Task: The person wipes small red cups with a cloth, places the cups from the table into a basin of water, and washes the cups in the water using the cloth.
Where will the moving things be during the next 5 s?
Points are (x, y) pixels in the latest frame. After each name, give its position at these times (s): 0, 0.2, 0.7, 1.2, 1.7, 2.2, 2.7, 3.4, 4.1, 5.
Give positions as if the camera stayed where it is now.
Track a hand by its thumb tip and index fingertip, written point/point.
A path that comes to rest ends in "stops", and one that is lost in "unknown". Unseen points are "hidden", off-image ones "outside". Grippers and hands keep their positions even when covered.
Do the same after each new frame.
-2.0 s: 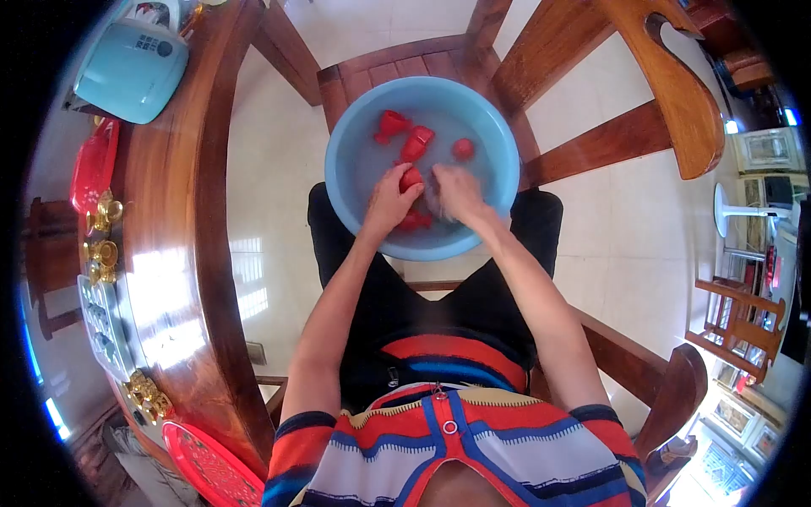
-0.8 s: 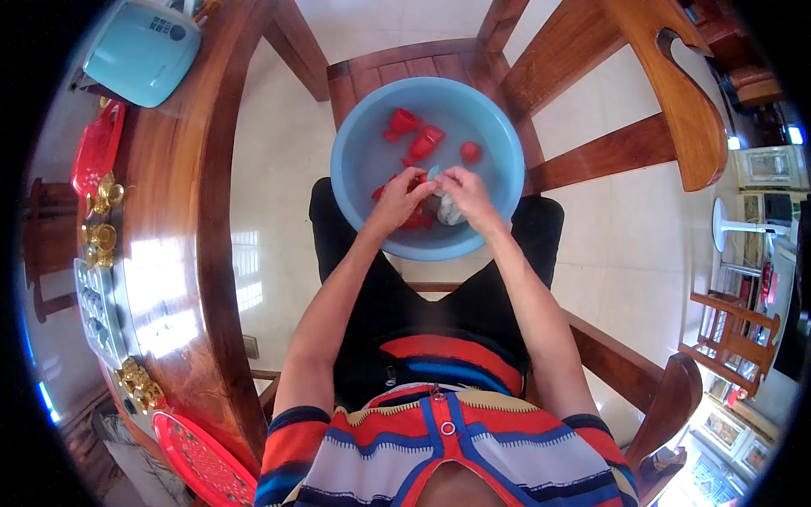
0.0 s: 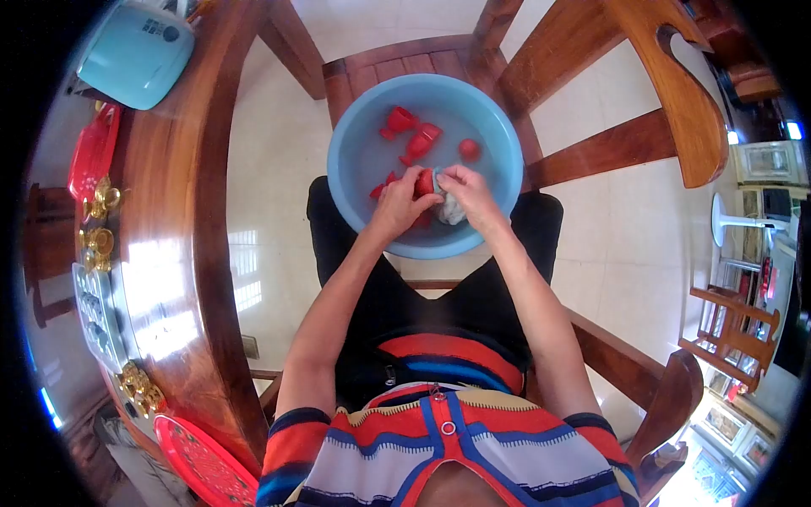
grey cloth: (450, 207) (449, 206) (451, 206) (448, 206) (432, 191) stops
small red cup: (424, 181) (423, 184) (425, 177) (415, 171) (407, 162) (418, 158) (403, 134) (244, 86) (138, 176) (120, 191)
small red cup: hidden hidden (409, 206) (406, 209) (399, 193) hidden hidden (260, 106) (143, 208) (125, 217)
left hand: (437, 198)/(422, 172) (437, 197)/(421, 174) (416, 167)/(424, 173) (409, 173)/(421, 172) (401, 166)/(407, 172) (414, 161)/(421, 167) (397, 135)/(406, 143) (235, 97)/(255, 92) (132, 188)/(142, 181) (117, 201)/(123, 195)
right hand: (438, 178)/(435, 177) (440, 175)/(437, 174) (443, 175)/(438, 172) (437, 179)/(436, 175) (432, 181)/(432, 172) (427, 196)/(432, 189) (447, 189)/(437, 161) (190, 111)/(179, 80) (335, 258)/(353, 253) (287, 138)/(312, 125)

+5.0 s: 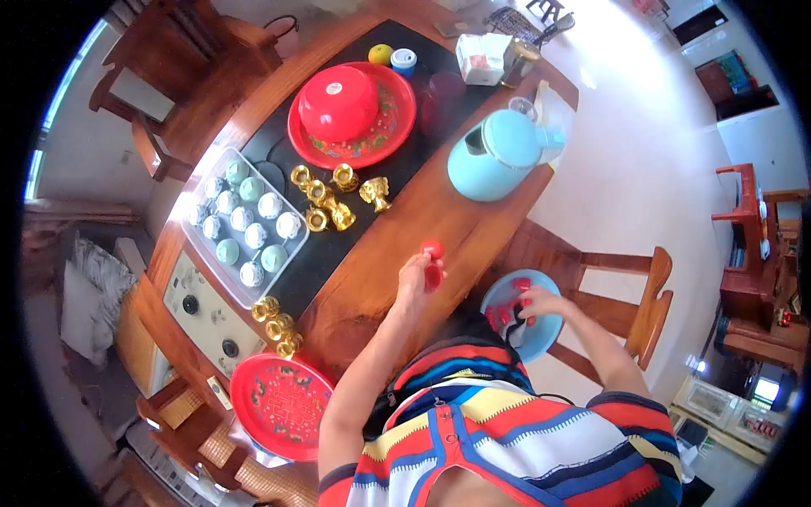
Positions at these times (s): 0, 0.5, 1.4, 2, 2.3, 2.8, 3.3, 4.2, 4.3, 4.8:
small red cup: (432, 250) (447, 230) (443, 208) (443, 209) (443, 209) (444, 207) (444, 210) stops
small red cup: (432, 275) (443, 253) (434, 228) (436, 229) (435, 229) (435, 226) (436, 230) (437, 236) (436, 238) (443, 240)
smartphone: (454, 28) (454, 28) (446, 29) (420, 21) (428, 17) stops
left hand: (425, 252)/(432, 254) (440, 232)/(446, 236) (435, 209)/(442, 215) stops
right hand: (520, 318)/(519, 303) (546, 39)/(546, 34) (461, 30)/(444, 20) (428, 21)/(421, 20) (429, 15)/(426, 13) (451, 17)/(442, 17) (469, 25)/(451, 19) (476, 12)/(463, 4) (479, 9)/(465, 1) (508, 34)/(496, 21)

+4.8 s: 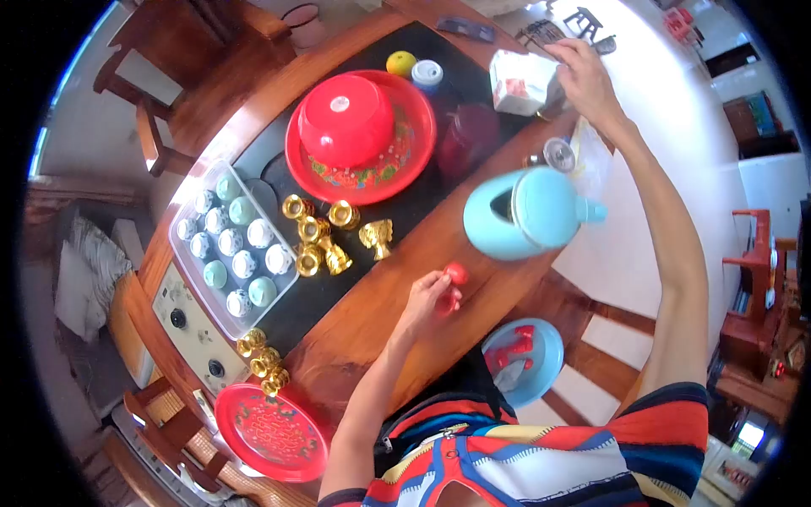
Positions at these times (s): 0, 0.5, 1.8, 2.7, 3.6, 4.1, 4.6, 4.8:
grey cloth: (509, 376) (509, 376) (509, 376) (498, 387) stops
small red cup: (455, 274) (456, 277) (511, 362) (510, 371) (509, 366) stops
small red cup: (447, 302) (448, 305) (499, 373) (497, 380) (496, 373) stops
left hand: (447, 276)/(455, 282) (450, 278)/(454, 284) (510, 362)/(508, 364) (507, 375)/(505, 373) (508, 365)/(507, 366) (510, 366)/(509, 368) (507, 360)/(508, 360) (510, 363)/(510, 367)
right hand: (563, 66)/(550, 47) (604, 254)/(603, 237) (518, 367)/(519, 364) (519, 371)/(518, 369) (522, 370)/(522, 367) (522, 373)/(522, 370) (521, 371)/(524, 368) (512, 372)/(514, 369)

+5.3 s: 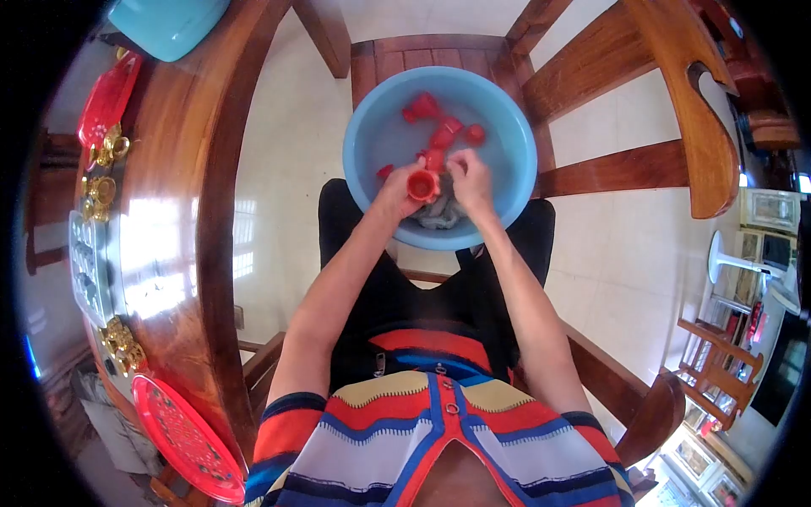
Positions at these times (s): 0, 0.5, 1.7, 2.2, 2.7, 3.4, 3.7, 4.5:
small red cup: (433, 161) (436, 162) (435, 161) (423, 153) (421, 150) (418, 145) (432, 157) (440, 163)
left hand: (420, 157)/(434, 169) (423, 157)/(433, 169) (423, 155)/(435, 167) (410, 153)/(422, 153) (414, 150)/(422, 148) (417, 147)/(420, 153) (431, 159)/(428, 161) (435, 155)/(440, 164)
right hand: (451, 162)/(452, 160) (455, 161)/(455, 159) (453, 163)/(453, 162) (449, 169)/(449, 169) (437, 192)/(429, 184) (442, 198)/(428, 186) (464, 177)/(465, 169) (455, 167)/(455, 159)

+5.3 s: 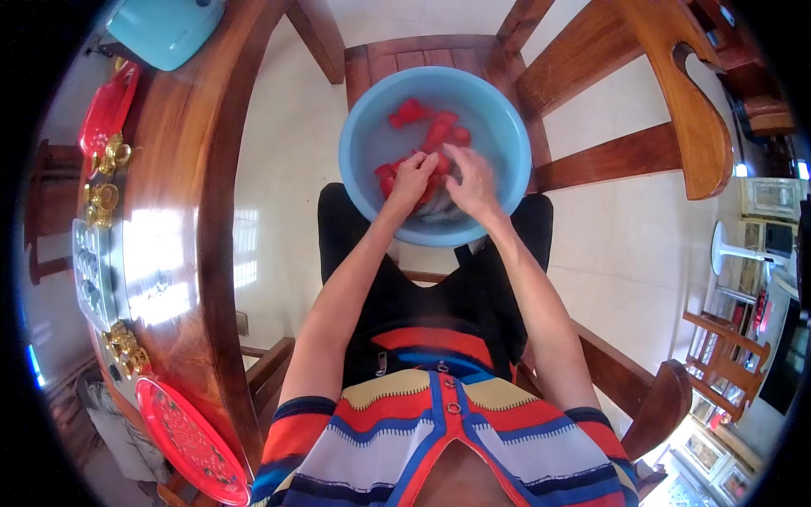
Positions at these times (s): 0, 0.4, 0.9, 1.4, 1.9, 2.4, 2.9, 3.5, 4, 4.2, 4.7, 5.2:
small red cup: (440, 164) (444, 154) (452, 149) (448, 158) (451, 157) (449, 152) (451, 154) (453, 135) (381, 131) (308, 167) (208, 386) (249, 358)
small red cup: (428, 189) (423, 183) (431, 179) (428, 170) (430, 164) (431, 157) hidden hidden hidden hidden (231, 375) (265, 363)
left hand: (433, 156)/(438, 162) (416, 146)/(428, 156) (429, 156)/(435, 156) (417, 153)/(431, 148) (448, 169)/(438, 148) (448, 171)/(436, 142) (451, 173)/(444, 136) (460, 144)/(453, 118) (393, 144)/(377, 119) (317, 174)/(305, 144) (215, 476)/(164, 365) (239, 434)/(220, 341)
right hand: (452, 176)/(449, 149) (449, 168)/(450, 143) (456, 163)/(459, 139) (446, 171)/(453, 149) (451, 173)/(462, 136) (453, 174)/(461, 132) (459, 174)/(464, 136) (469, 152)/(468, 120) (398, 157)/(401, 109) (346, 189)/(342, 134) (218, 426)/(195, 432) (231, 456)/(214, 464)

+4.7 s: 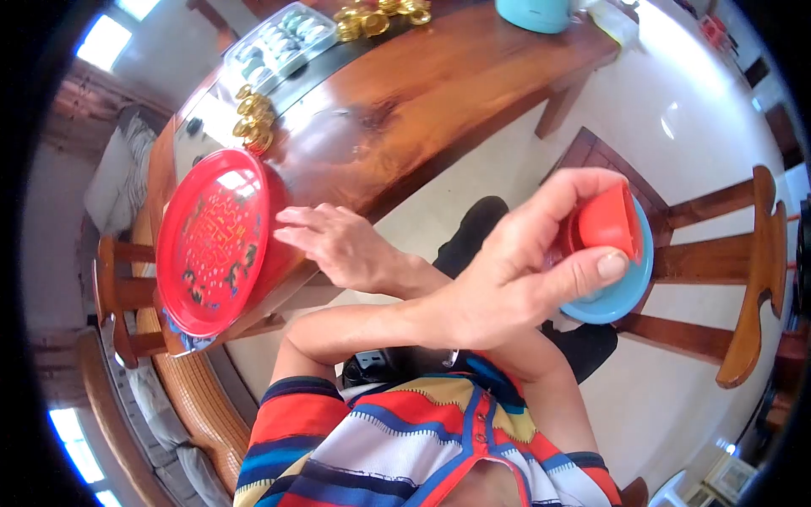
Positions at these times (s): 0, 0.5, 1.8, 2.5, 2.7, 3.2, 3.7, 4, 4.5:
small red cup: (610, 223) (569, 237) (431, 32) (449, 35) (445, 36) (449, 39) stops
small red cup: (573, 232) (531, 246) hidden hidden hidden hidden (432, 42) stops
small red cup: (615, 255) (615, 255) (615, 255) (615, 255) (615, 255) (615, 255) (614, 249) (613, 246) (581, 244)
red patterned tray: (215, 241) (225, 253) (428, 90) stops
left hand: (626, 261)/(622, 190) (572, 264)/(576, 211) (442, 41)/(427, 27) (442, 44)/(441, 22) (430, 40)/(430, 24) (526, 39)/(541, 27) (583, 276)/(589, 276) (576, 252)/(579, 249) (581, 244)/(583, 239)
right hand: (308, 254)/(285, 233) (267, 288)/(245, 276) (464, 164)/(459, 137) (528, 230)/(537, 212) (540, 239)/(549, 222) (592, 280)/(598, 269) (605, 265)/(605, 250) (609, 253)/(620, 245) (589, 246)/(586, 242)

